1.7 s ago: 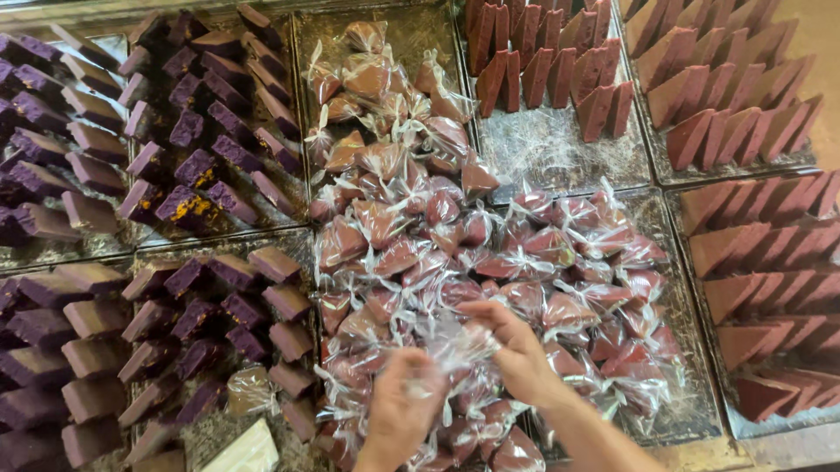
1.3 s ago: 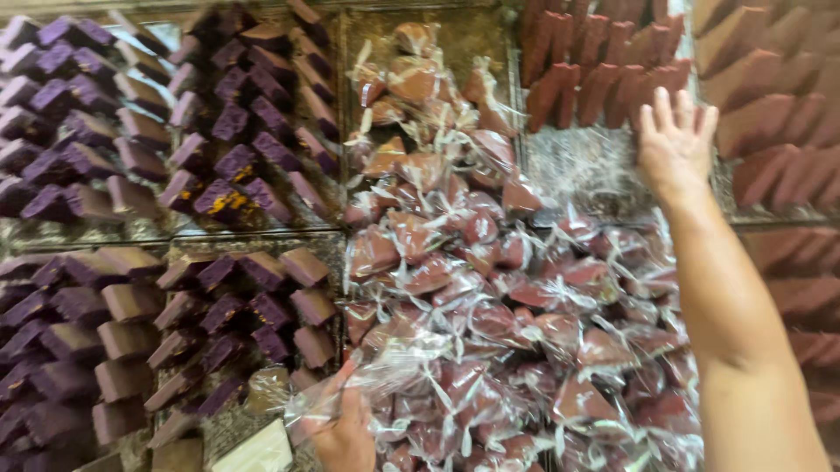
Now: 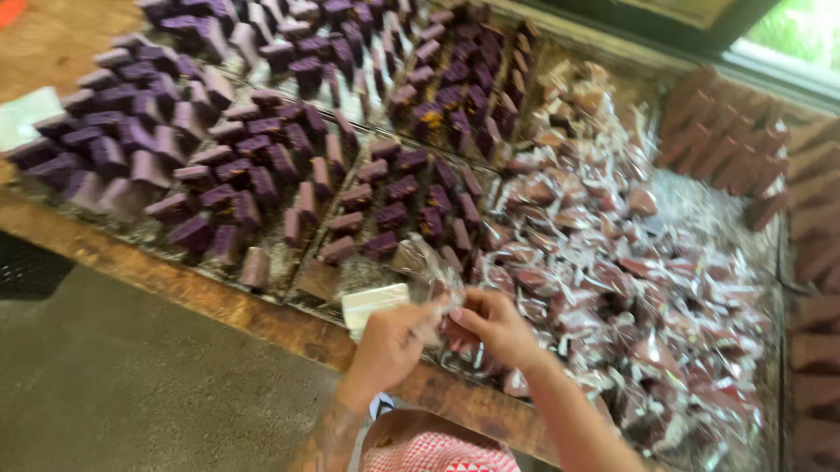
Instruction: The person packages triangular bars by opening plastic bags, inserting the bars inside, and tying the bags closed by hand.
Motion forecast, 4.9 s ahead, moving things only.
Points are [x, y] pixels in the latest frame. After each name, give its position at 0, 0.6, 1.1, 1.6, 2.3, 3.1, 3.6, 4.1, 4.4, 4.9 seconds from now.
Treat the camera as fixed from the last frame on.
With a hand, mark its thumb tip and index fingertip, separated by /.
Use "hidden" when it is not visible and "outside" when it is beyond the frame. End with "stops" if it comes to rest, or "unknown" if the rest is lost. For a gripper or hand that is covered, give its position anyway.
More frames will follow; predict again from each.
reddish-brown triangular bar: [455, 328] [377, 379] [356, 406] [366, 356] [376, 378] [435, 411] [474, 432] [731, 352] [741, 321] hidden
clear plastic bag: [432, 279] [387, 382] [365, 419] [363, 360] [372, 381] [424, 421] [474, 421] [730, 350] [740, 319] hidden
clear plastic bag: hidden hidden hidden hidden hidden hidden [453, 386] [472, 366] [483, 316] [515, 292]
left hand: [430, 324]/[445, 299] [406, 417]/[411, 406] [351, 452]/[357, 436] [338, 400]/[342, 384] [380, 399]/[385, 394] [411, 429]/[412, 411] [465, 407]/[465, 404] [477, 357]/[482, 339] [474, 309]/[488, 296] [509, 298]/[500, 290]
right hand: [457, 315]/[445, 308] [383, 401]/[379, 382] [391, 424]/[392, 410] [380, 401]/[377, 395] [390, 400]/[388, 408] [425, 408]/[433, 410] [486, 443]/[489, 438] [744, 365]/[746, 355] [719, 325]/[727, 324] [525, 291]/[534, 268]

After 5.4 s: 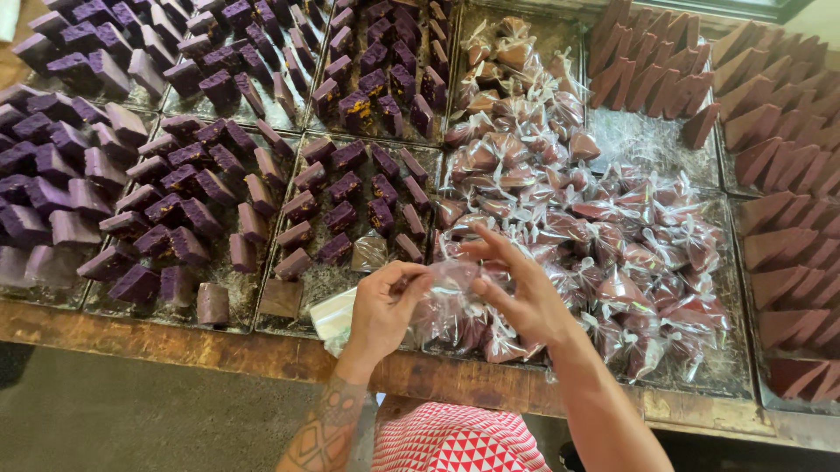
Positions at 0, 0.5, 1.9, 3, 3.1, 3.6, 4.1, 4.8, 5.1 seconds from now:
reddish-brown triangular bar: [700, 126] [700, 126] [703, 136] [428, 359] [414, 384] [395, 427] outside [348, 468] [375, 425]
clear plastic bag: [446, 295] [446, 296] hidden [399, 332] [374, 349] [353, 402] [356, 456] [350, 461] [373, 425]
left hand: [428, 283]/[432, 276] [477, 338]/[471, 326] unknown
right hand: [474, 287]/[476, 237] [466, 314]/[487, 332] [697, 139]/[702, 135] [421, 343]/[415, 345] [405, 361]/[402, 364] [365, 405]/[374, 399] [348, 433]/[341, 433] [374, 414]/[391, 417] [376, 418]/[387, 418]

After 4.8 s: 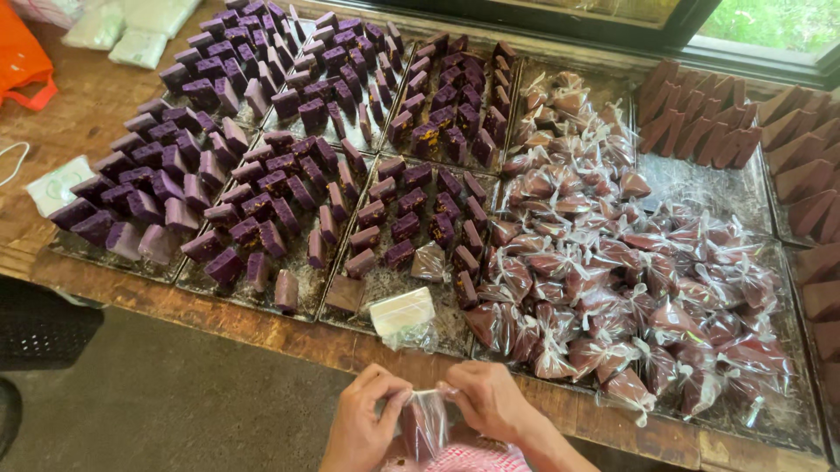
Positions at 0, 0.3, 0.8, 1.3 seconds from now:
reddish-brown triangular bar: [420, 430] [444, 398] [462, 380] [478, 363]
clear plastic bag: [424, 422] [444, 396] [450, 423] [474, 366]
left hand: [404, 391]/[403, 387] [412, 392]/[420, 395] [444, 407]/[442, 400] [469, 372]/[467, 370]
right hand: [446, 385]/[461, 390] [447, 390]/[457, 393] [453, 399]/[458, 392] [485, 386]/[493, 368]

